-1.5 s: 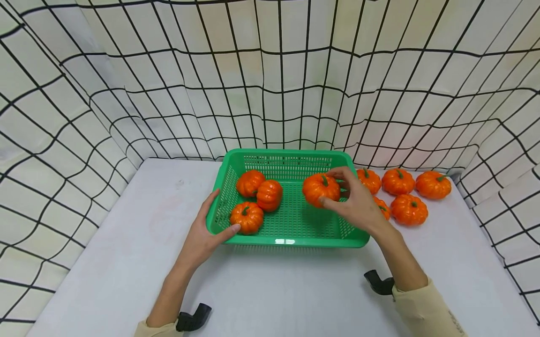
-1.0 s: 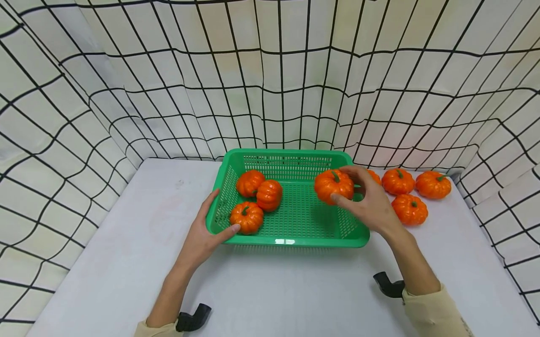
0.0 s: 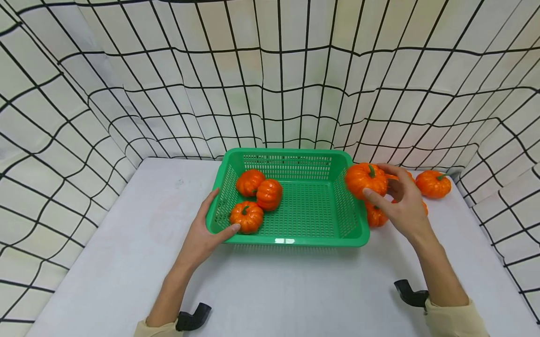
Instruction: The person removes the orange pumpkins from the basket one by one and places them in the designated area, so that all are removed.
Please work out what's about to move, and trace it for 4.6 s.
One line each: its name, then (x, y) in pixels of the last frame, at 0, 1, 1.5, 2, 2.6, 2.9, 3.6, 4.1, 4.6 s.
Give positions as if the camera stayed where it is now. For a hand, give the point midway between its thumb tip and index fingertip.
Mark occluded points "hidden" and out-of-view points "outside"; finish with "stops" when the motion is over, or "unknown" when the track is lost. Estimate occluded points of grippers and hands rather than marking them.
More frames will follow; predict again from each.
small orange pumpkin: (366, 182) (406, 190) (423, 195) (439, 198) (451, 206) (453, 209) (446, 214) stops
right hand: (360, 178) (397, 188) (412, 192) (430, 196) (445, 203) (448, 206) (441, 210) (439, 211) (444, 208)

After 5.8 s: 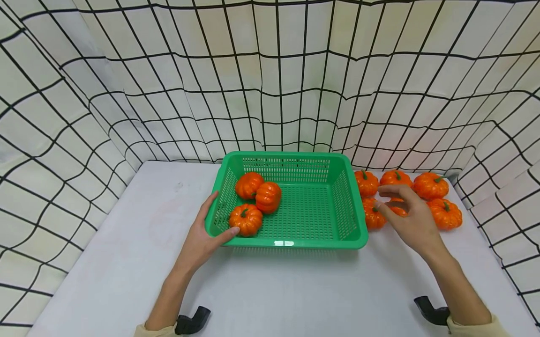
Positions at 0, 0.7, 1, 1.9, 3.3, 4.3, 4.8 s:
small orange pumpkin: (268, 198) (268, 198) (268, 198) (268, 198) (269, 197) (277, 205) (278, 199)
right hand: (365, 197) (325, 198) (312, 202) (281, 203) (255, 201) (266, 202) (267, 196)

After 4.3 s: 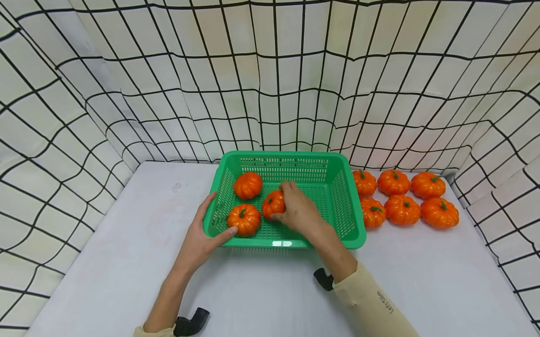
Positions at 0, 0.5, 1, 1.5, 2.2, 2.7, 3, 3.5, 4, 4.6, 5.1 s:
small orange pumpkin: (275, 205) (276, 199) (290, 195) (309, 191) (342, 191) (369, 194) (383, 201) (395, 215) (388, 234) (378, 249) (378, 250)
right hand: (265, 202) (266, 196) (281, 191) (301, 189) (336, 191) (365, 194) (379, 200) (390, 214) (384, 232) (372, 245) (372, 246)

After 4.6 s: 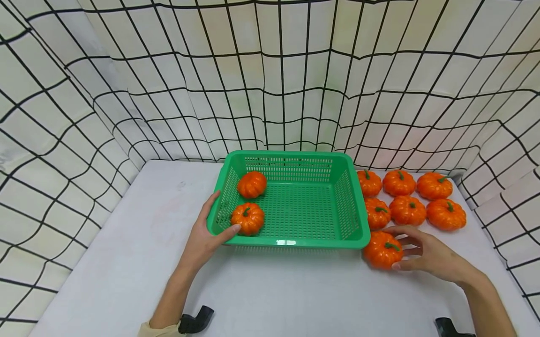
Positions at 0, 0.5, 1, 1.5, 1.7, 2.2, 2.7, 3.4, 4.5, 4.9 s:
right hand: (377, 246) (377, 247) (381, 233) (377, 214) (369, 211) (349, 203) (320, 199) (284, 203) (251, 212) (242, 216)

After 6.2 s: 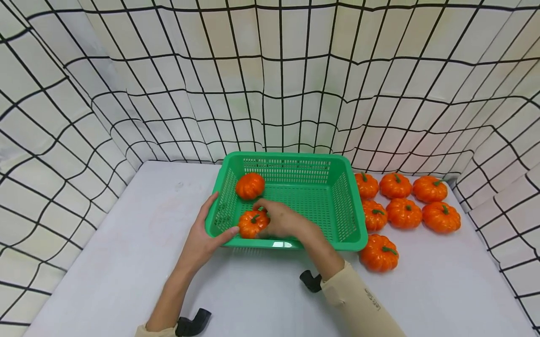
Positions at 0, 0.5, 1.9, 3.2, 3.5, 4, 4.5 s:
small orange pumpkin: (254, 225) (270, 221) (307, 197) (355, 196) (366, 199) (384, 209) (406, 220)
right hand: (245, 223) (258, 217) (300, 195) (351, 196) (363, 199) (383, 208) (402, 219)

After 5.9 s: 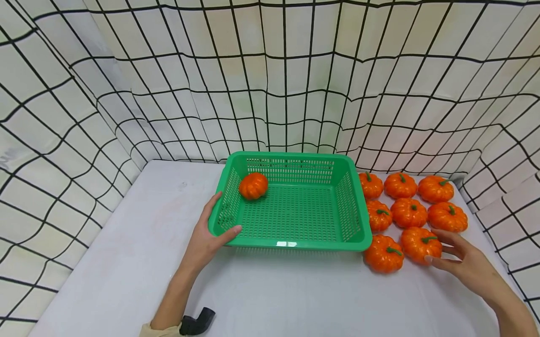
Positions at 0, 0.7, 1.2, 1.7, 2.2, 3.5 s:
right hand: (414, 241) (415, 240) (413, 218) (388, 201) (349, 191) (285, 182)

